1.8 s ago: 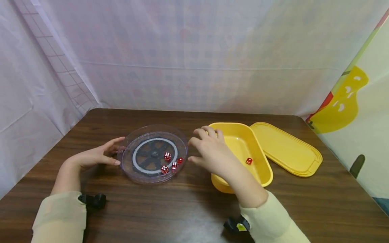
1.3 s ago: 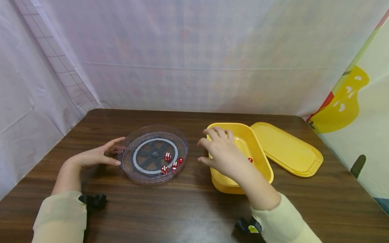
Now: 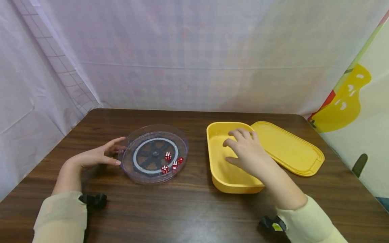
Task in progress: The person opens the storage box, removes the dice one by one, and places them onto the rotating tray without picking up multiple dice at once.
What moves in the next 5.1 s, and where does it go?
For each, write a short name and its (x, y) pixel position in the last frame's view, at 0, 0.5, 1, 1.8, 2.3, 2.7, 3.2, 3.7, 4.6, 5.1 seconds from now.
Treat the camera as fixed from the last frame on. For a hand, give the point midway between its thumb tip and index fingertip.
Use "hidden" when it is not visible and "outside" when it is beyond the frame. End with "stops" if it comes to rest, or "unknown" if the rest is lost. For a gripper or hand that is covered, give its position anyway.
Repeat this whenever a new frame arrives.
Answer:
red die with white dots: hidden hidden hidden hidden (249, 161) (249, 161) (248, 160) (244, 157) (237, 154) (227, 150)
right hand: (230, 153) (235, 153) (240, 154) (249, 157) (253, 157) (252, 156) (253, 162) (247, 160) (240, 155) (231, 151)

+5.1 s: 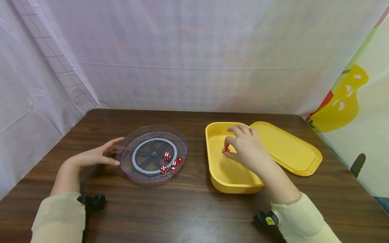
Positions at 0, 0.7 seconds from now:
red die with white dots: (226, 151) (215, 147)
right hand: (230, 151) (220, 148)

